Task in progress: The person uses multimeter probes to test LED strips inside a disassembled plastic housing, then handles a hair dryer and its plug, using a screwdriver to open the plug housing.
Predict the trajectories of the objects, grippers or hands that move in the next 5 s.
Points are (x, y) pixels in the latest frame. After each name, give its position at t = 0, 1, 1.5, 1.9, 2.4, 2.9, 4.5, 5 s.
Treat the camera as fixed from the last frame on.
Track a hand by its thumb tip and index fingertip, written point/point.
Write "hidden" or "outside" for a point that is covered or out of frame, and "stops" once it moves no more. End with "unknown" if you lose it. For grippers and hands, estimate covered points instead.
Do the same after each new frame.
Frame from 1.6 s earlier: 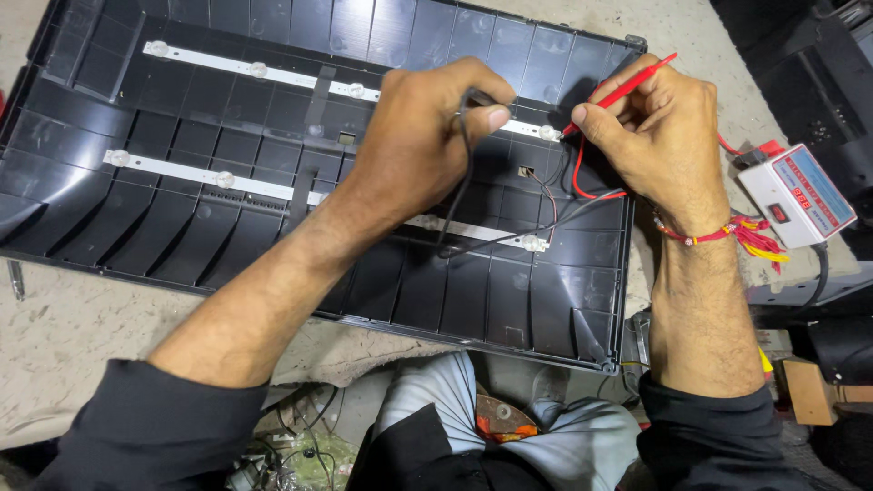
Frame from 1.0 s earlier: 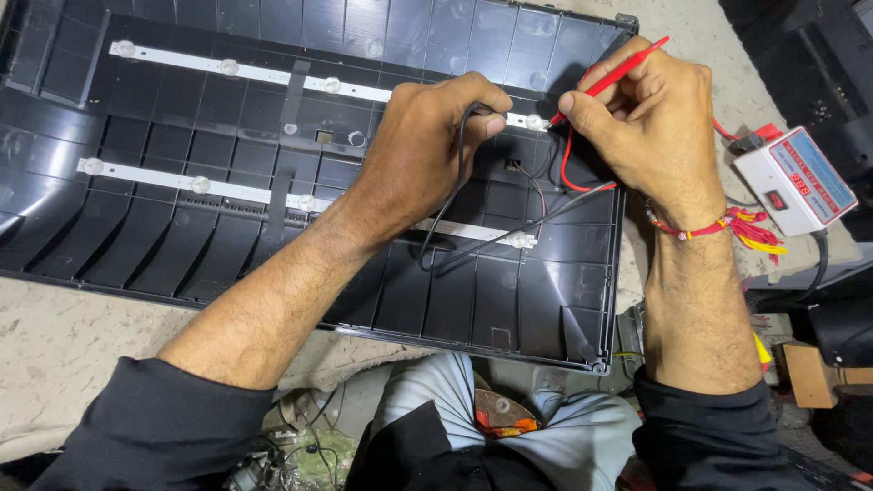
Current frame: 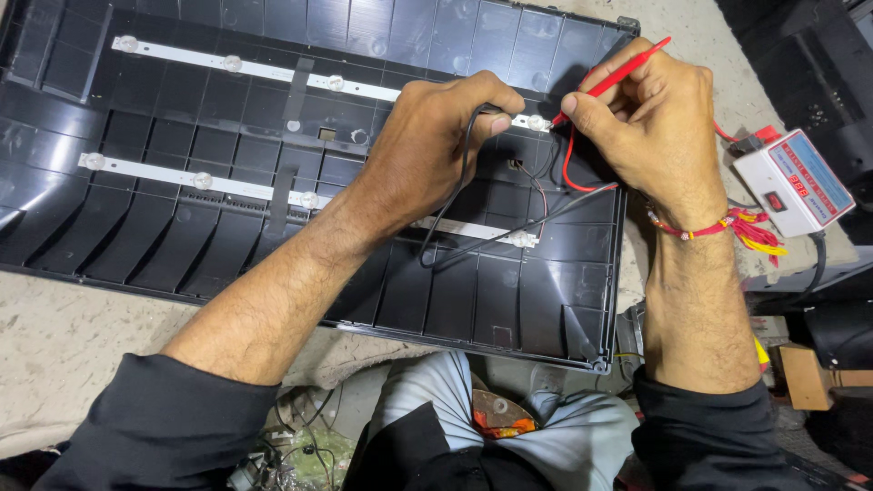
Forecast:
black test probe: (488, 109) (401, 62) (395, 67) (399, 71) (397, 67) (248, 42) (275, 58) (268, 64)
left hand: (513, 120)/(515, 110) (436, 79)/(434, 63) (426, 81)/(418, 72) (428, 89)/(421, 82) (422, 78)/(419, 72) (273, 47)/(286, 45) (290, 64)/(304, 61) unknown

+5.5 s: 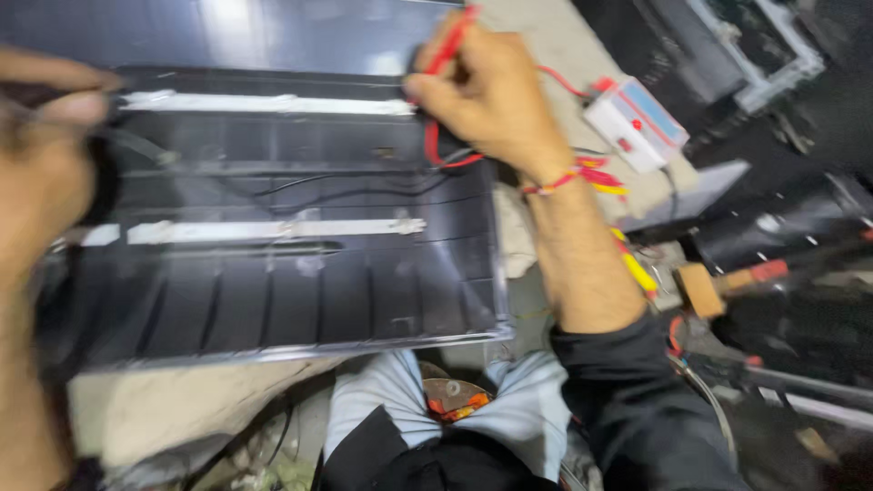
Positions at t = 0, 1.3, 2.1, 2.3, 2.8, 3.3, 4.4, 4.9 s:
red test probe: (443, 52) (478, 53) (471, 50) (472, 49) (468, 47) (468, 47) (477, 48) (456, 64)
black test probe: (41, 93) outside outside outside outside outside outside outside
left hand: (105, 124)/(118, 111) outside outside outside outside outside outside outside
right hand: (417, 85)/(434, 81) (460, 64)/(477, 75) (446, 65)/(463, 74) (445, 65)/(462, 72) (435, 70)/(453, 70) (437, 71)/(456, 70) (456, 65)/(470, 73) (461, 68)/(468, 82)

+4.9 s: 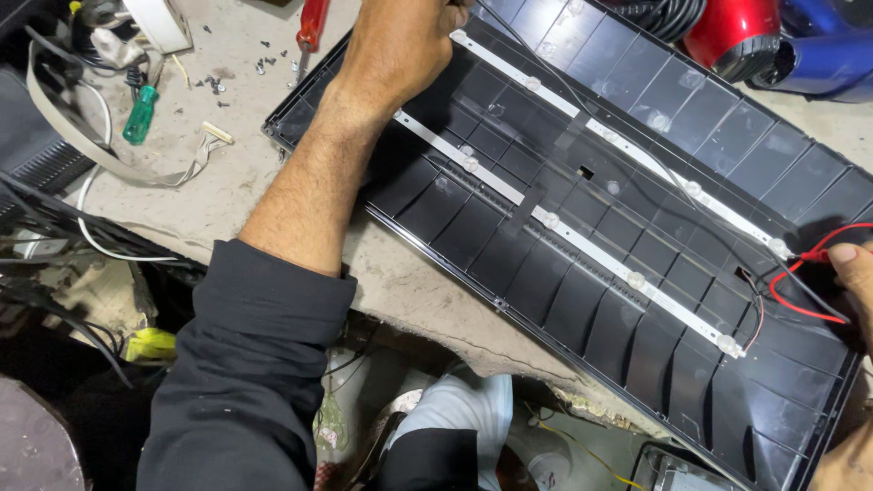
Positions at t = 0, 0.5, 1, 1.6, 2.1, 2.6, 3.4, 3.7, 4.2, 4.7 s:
red test probe: (835, 254) outside outside (843, 381) (835, 403) (834, 403) (838, 399) (844, 403) (839, 401) (838, 398)
black test probe: (524, 39) (531, 57) (603, 269) (391, 224) (397, 234) (526, 284) (727, 330) (729, 333) (730, 343) (735, 291)
left hand: (464, 2)/(468, 4) (540, 61)/(547, 60) (633, 294)/(617, 240) (391, 244)/(375, 208) (394, 256)/(385, 225) (539, 292)/(551, 250) (727, 347)/(745, 337) (733, 354)/(746, 339) (735, 358)/(747, 342) (741, 315)/(762, 309)
right hand: (841, 262)/(830, 274) (850, 257)/outside outside (802, 355)/(824, 367) (802, 374)/(814, 396) (802, 371)/(811, 388) (798, 370)/(812, 384) (806, 373)/(820, 388) stops

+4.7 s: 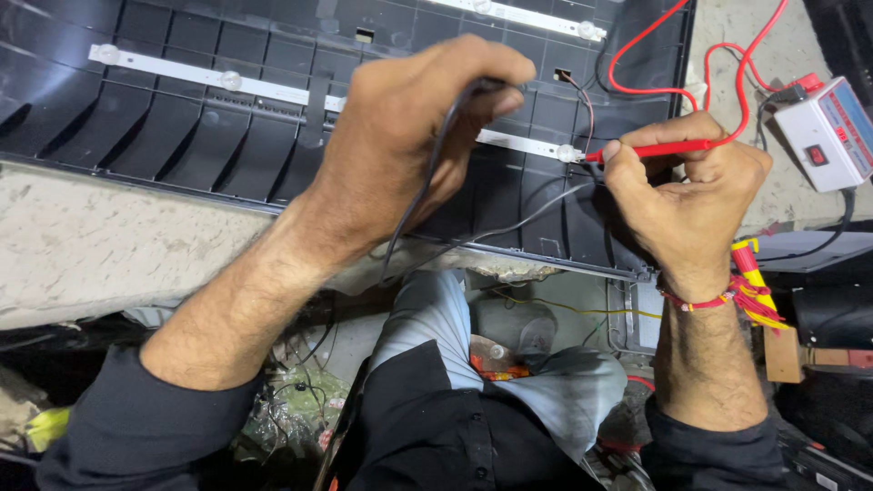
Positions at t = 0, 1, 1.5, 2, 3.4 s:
red test probe: (652, 150) (654, 148) (655, 147) (653, 146) outside
black test probe: (488, 85) (424, 130) (429, 131) (430, 129) (633, 195)
left hand: (509, 107)/(513, 90) (436, 140)/(440, 120) (440, 140)/(443, 120) (449, 135)/(442, 124) (629, 285)/(721, 270)
right hand: (622, 140)/(635, 148) (625, 136)/(639, 148) (626, 138)/(640, 149) (627, 141)/(639, 150) (862, 117)/outside

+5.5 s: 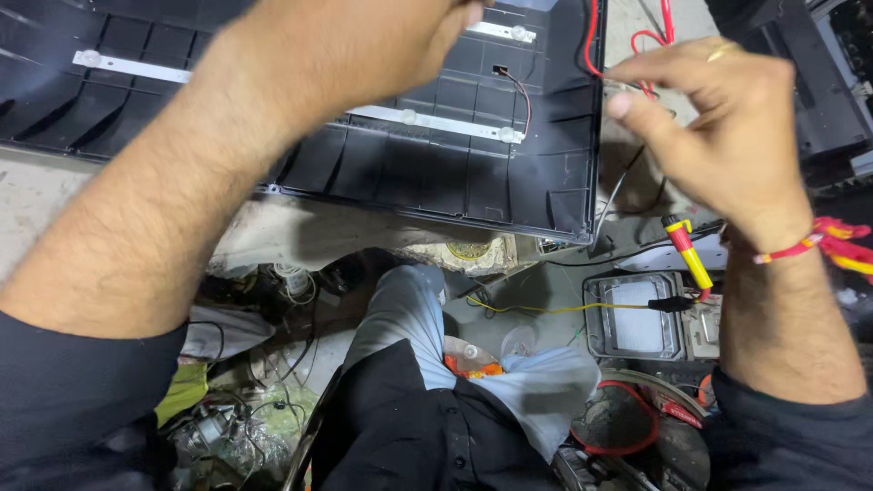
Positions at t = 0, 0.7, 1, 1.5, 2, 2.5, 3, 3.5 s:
left hand: (449, 56)/(442, 50) (465, 128)/(453, 99) (468, 128)/(467, 106) (464, 132)/(459, 118) (481, 95)/(467, 84) (535, 27)/(532, 16) (518, 32)/(534, 17) (523, 31)/(537, 13)
right hand: (620, 116)/(625, 95) (534, 145)/(528, 119) (542, 126)/(543, 120) (546, 134)/(547, 128) (564, 42)/(586, 38) (544, 26)/(550, 24) (547, 30)/(554, 38) (566, 36)/(565, 18)

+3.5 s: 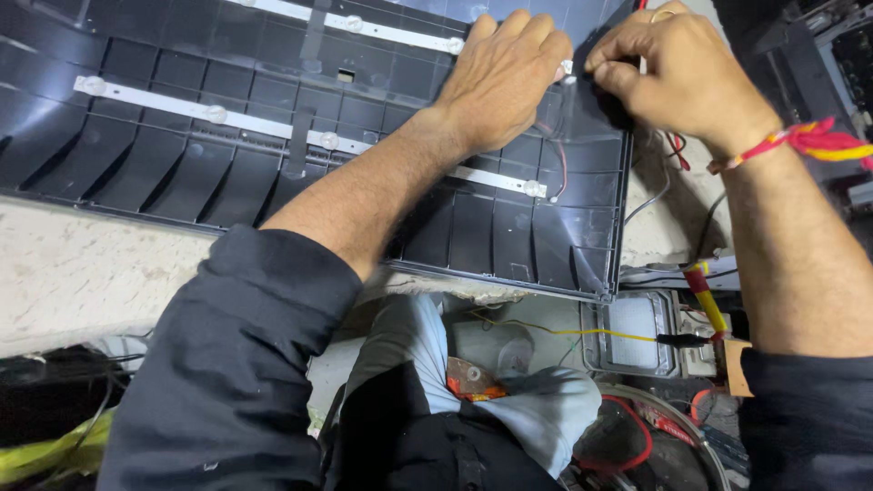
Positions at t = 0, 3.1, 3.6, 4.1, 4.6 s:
white LED strip: (355, 25) (447, 122) (448, 115) (493, 125) (436, 118)
white LED strip: (329, 140) (394, 139) (390, 137) (399, 134) (343, 128)
left hand: (552, 70)/(568, 54) (252, 62)/(244, 52) (287, 119)/(283, 111) (272, 122)/(271, 113) (285, 114)/(271, 116)
right hand: (596, 79)/(596, 60) (453, 157)/(470, 126) (449, 141)/(469, 115) (448, 132)/(470, 126) (371, 134)/(390, 97)

